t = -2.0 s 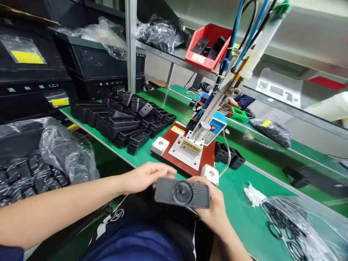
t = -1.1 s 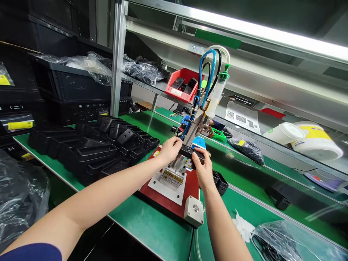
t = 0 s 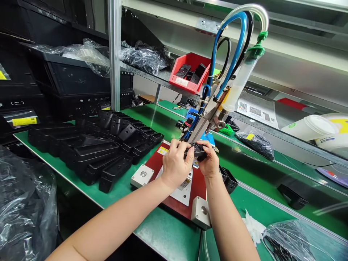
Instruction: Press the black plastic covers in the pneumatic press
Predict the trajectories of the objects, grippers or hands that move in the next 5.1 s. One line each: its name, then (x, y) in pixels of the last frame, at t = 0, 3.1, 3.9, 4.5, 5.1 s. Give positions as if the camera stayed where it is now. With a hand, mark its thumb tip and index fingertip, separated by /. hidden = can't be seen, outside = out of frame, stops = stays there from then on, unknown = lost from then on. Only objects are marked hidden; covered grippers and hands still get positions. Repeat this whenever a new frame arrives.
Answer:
black ribbed plastic cover: (196, 151) (190, 153) (189, 149) (187, 148) (193, 154)
left hand: (191, 148)/(190, 148) (145, 183)/(150, 177) stops

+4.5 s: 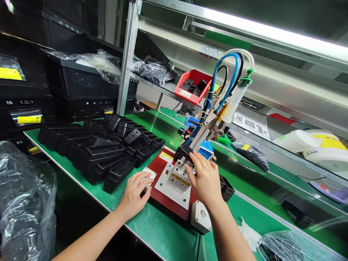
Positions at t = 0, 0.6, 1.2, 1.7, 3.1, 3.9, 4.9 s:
black ribbed plastic cover: (189, 154) (194, 159) stops
right hand: (188, 165)/(190, 155) (201, 210)/(202, 200) (201, 222)/(201, 212) (204, 221)/(204, 214) (218, 215)/(217, 218) stops

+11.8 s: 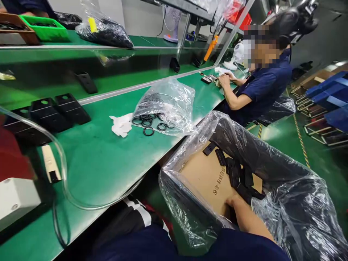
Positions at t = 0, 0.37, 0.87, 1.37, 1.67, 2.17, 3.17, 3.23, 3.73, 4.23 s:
black hollow plastic housing: hidden (214, 197) (184, 162) hidden hidden hidden hidden hidden hidden hidden

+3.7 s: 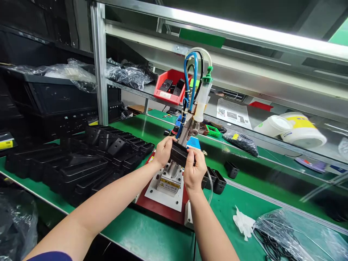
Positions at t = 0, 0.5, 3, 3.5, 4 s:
black hollow plastic housing: (179, 153) (174, 179) hidden hidden hidden
left hand: (171, 139)/(176, 142) (151, 160)/(163, 158) unknown
right hand: (191, 152)/(186, 152) (195, 183)/(184, 186) (207, 232)/(209, 225) (210, 228)/(210, 223) (168, 242)/(169, 220)

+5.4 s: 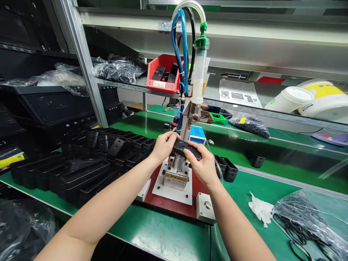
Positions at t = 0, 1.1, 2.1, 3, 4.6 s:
left hand: (177, 134)/(180, 139) (167, 137)/(176, 139) (168, 136)/(176, 140) (169, 140)/(176, 142) (134, 196)/(138, 188)
right hand: (185, 149)/(186, 143) (182, 151)/(183, 144) (187, 149)/(184, 146) (192, 153)/(187, 150) unknown

